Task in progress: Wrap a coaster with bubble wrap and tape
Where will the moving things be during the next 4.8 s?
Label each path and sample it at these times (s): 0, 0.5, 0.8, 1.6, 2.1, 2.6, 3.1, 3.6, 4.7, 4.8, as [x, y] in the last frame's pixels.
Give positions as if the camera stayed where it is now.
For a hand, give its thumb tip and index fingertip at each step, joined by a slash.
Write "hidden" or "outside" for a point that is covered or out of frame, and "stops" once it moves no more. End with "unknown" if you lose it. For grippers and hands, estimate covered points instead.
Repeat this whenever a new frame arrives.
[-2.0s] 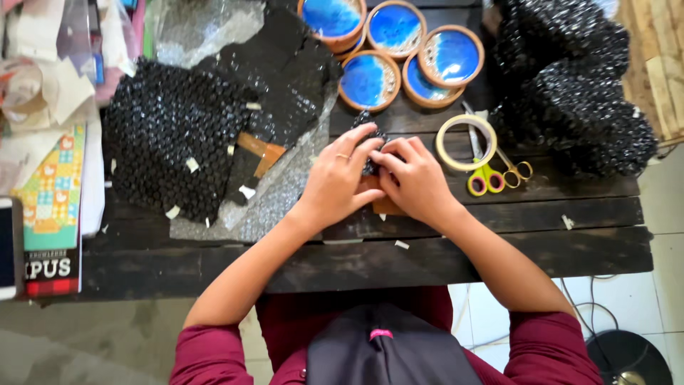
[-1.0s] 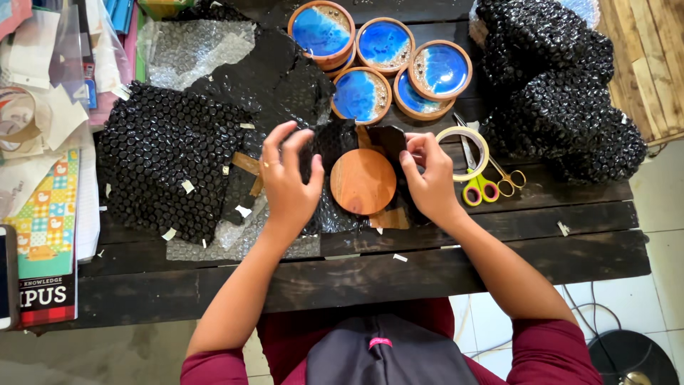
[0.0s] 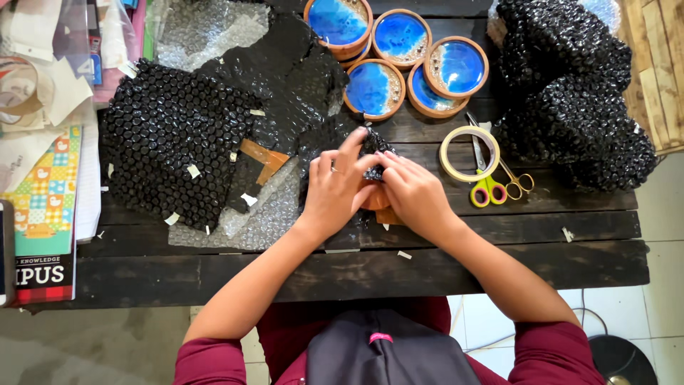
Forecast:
round wooden coaster: [369, 187] [372, 190] [376, 192] [365, 194] [354, 199] [354, 193] [359, 192] [384, 165] [383, 163] [387, 160]
black bubble wrap sheet: [361, 166] [368, 172] [375, 176] [356, 170] [344, 171] [356, 173] [366, 174] [377, 169] [382, 159] [385, 160]
left hand: [375, 182]/[366, 155] [385, 208]/[371, 174] [384, 211]/[377, 175] [381, 207]/[375, 172] [365, 213]/[367, 165] [359, 214]/[358, 186] [358, 209]/[364, 190] [399, 171]/[397, 160] [407, 181]/[395, 166] [407, 177]/[392, 165]
right hand: [383, 176]/[387, 181] [420, 188]/[419, 170] [436, 204]/[438, 194] [383, 167]/[387, 169] [375, 179]/[368, 178] [358, 203]/[368, 182] [360, 208]/[377, 174] [415, 171]/[403, 153] [407, 181]/[403, 168] [407, 185]/[406, 173]

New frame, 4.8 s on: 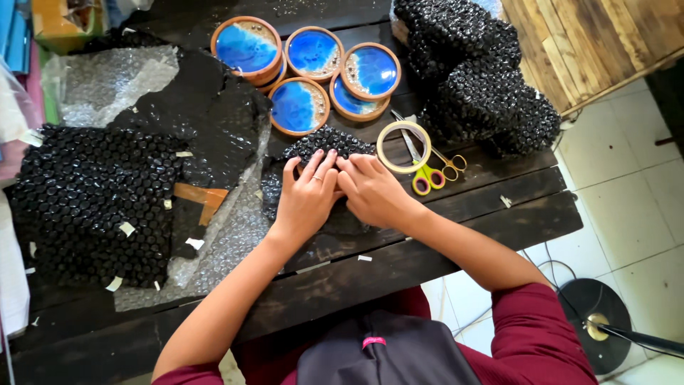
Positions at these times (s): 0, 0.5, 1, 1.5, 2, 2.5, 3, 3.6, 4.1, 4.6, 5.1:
round wooden coaster: [324, 174] [336, 174] [326, 170] [339, 172] [338, 177] [338, 181] [326, 185] stops
black bubble wrap sheet: [322, 174] [324, 176] [323, 184] [323, 184] [323, 185] [327, 190] [322, 197] stops
masking tape roll: [404, 147] [404, 147] [404, 147] [404, 147] [408, 173] [359, 107] [329, 140] [323, 166] [315, 170] [314, 181] [321, 187]
yellow-handled scissors: [422, 169] [418, 165] [437, 186] [431, 155] [427, 154] [364, 109] [340, 132] [339, 151] [334, 159] [332, 181] [385, 161]
left hand: [348, 186]/[331, 177] [344, 190]/[338, 162] [350, 138]/[353, 126] [350, 162]/[344, 133] [361, 165]/[345, 139] [338, 157]/[327, 131] [292, 141]/[286, 132] [317, 146]/[316, 132] [309, 143]/[302, 144] [303, 139]/[296, 141] [313, 161]/[309, 157]
right hand: [350, 193]/[346, 181] [399, 178]/[399, 169] [443, 203]/[457, 193] [426, 185]/[440, 148] [429, 174]/[436, 149] [341, 112]/[357, 89] [324, 130]/[336, 105] [320, 136]/[329, 123] [314, 144]/[320, 138] [314, 159]/[320, 166] [378, 194]/[375, 150]

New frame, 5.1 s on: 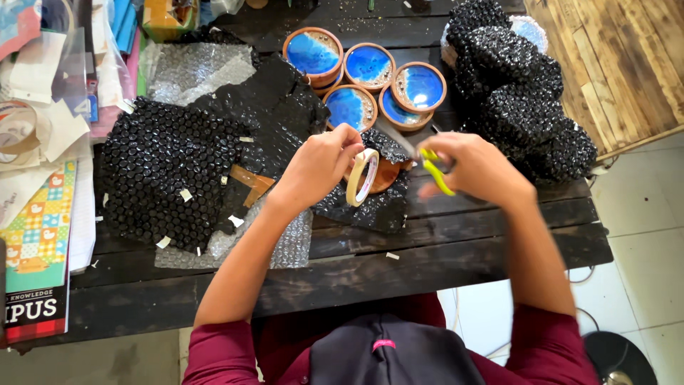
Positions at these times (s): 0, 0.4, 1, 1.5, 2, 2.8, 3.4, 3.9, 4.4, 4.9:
black bubble wrap sheet: [366, 183] [366, 183] [366, 183] [366, 183] [366, 183] [366, 183] [359, 177] [358, 177] [360, 172] [359, 168]
masking tape roll: [362, 178] [369, 184] [365, 186] [365, 185] [367, 187] [449, 181] stops
yellow-handled scissors: [424, 160] [419, 169] [409, 169] [410, 169] [403, 202] [442, 191] [464, 176] [462, 185] stops
left hand: [360, 151]/[357, 148] [368, 157]/[363, 157] [365, 153]/[359, 150] [366, 154]/[361, 150] [362, 146]/[361, 146] [363, 154]/[361, 152] [368, 194]/[362, 194] stops
right hand: [415, 189]/[417, 148] [438, 191]/[430, 168] [433, 177]/[428, 166] [433, 181]/[427, 168] [392, 234]/[400, 193] [440, 201]/[449, 181] [469, 197]/[480, 183] [428, 157]/[436, 129] [388, 142]/[391, 137] [377, 164]/[377, 163]

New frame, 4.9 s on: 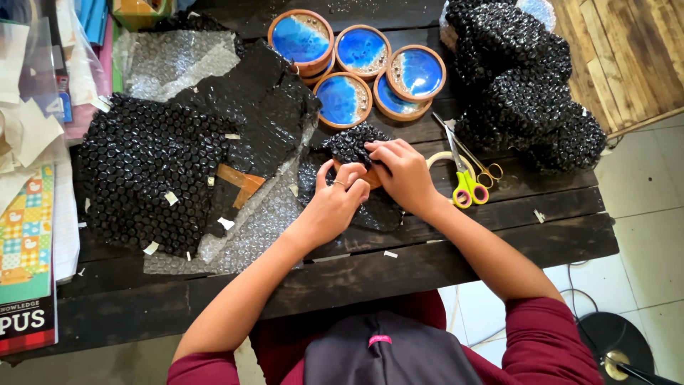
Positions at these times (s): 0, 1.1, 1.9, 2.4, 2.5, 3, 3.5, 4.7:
left hand: [368, 194]/[360, 194] [373, 159]/[366, 160] [346, 166]/[364, 157] [354, 167]/[358, 163] [350, 166]/[357, 165] [347, 169]/[349, 156] stops
right hand: [374, 162]/[374, 161] [376, 163]/[377, 153] [374, 161]/[377, 159] [366, 152]/[371, 158] [366, 153]/[371, 159] [366, 158]/[367, 161] [364, 157]/[366, 162] [369, 180]/[353, 170]

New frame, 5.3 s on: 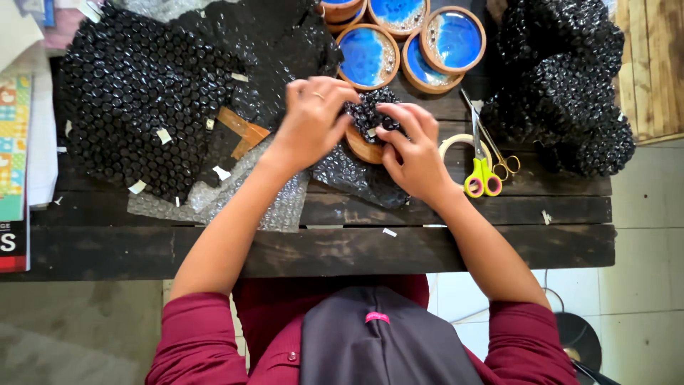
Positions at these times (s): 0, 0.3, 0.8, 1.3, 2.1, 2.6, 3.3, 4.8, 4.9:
round wooden coaster: [372, 139] [374, 139] [374, 136] [391, 140] stops
black bubble wrap sheet: [366, 134] [362, 139] [363, 137] [367, 138] [377, 145] stops
masking tape roll: [464, 161] [464, 161] [464, 161] [464, 161] [464, 161] [467, 153] [461, 145] [454, 140] [455, 141]
yellow-handled scissors: [481, 168] [481, 168] [481, 168] [481, 168] [483, 162] [524, 172] [501, 144] [472, 151] [470, 149]
left hand: [353, 127]/[362, 102] [324, 118]/[323, 95] [331, 121]/[329, 98] [324, 103]/[323, 103] [447, 136]/[449, 134] [463, 147]/[461, 132] [457, 164]/[466, 143] [477, 123]/[461, 122] [482, 128]/[470, 124]
right hand: [387, 141]/[375, 131] [383, 136]/[374, 134] [370, 141]/[353, 113] [420, 152]/[428, 122] [474, 183]/[487, 171] [500, 161]/[534, 153] [474, 134]/[499, 135] [438, 153]/[451, 149] [438, 151]/[451, 145]

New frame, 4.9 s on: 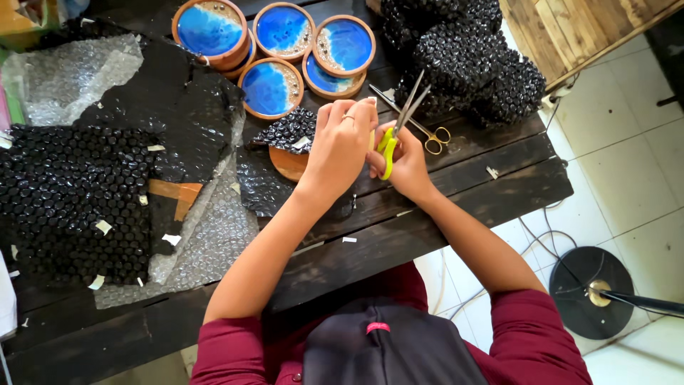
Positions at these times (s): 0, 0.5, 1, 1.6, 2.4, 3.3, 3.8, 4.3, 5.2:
masking tape roll: [371, 139] [370, 135] [366, 134] [373, 137] [382, 134] [394, 142] stops
yellow-handled scissors: [391, 140] [418, 132] [426, 133] [417, 119] [419, 141] [401, 139] [409, 133] stops
small piece of masking tape: hidden hidden hidden [377, 115] [377, 101] [299, 138] [265, 171] [281, 173] [295, 155]
left hand: [381, 121]/[370, 121] [382, 107]/[368, 108] [335, 114]/[357, 112] [374, 103]/[371, 109] [373, 89]/[374, 93] [296, 125]/[298, 123] [254, 165]/[257, 169] [273, 169]/[272, 173] [296, 180]/[288, 150]
right hand: [362, 152]/[372, 142] [386, 150]/[400, 124] [421, 162]/[430, 126] [429, 134]/[423, 109] [417, 175]/[421, 137] [376, 158]/[396, 129] [416, 158]/[427, 139] [284, 181]/[285, 171] [310, 172]/[313, 173]

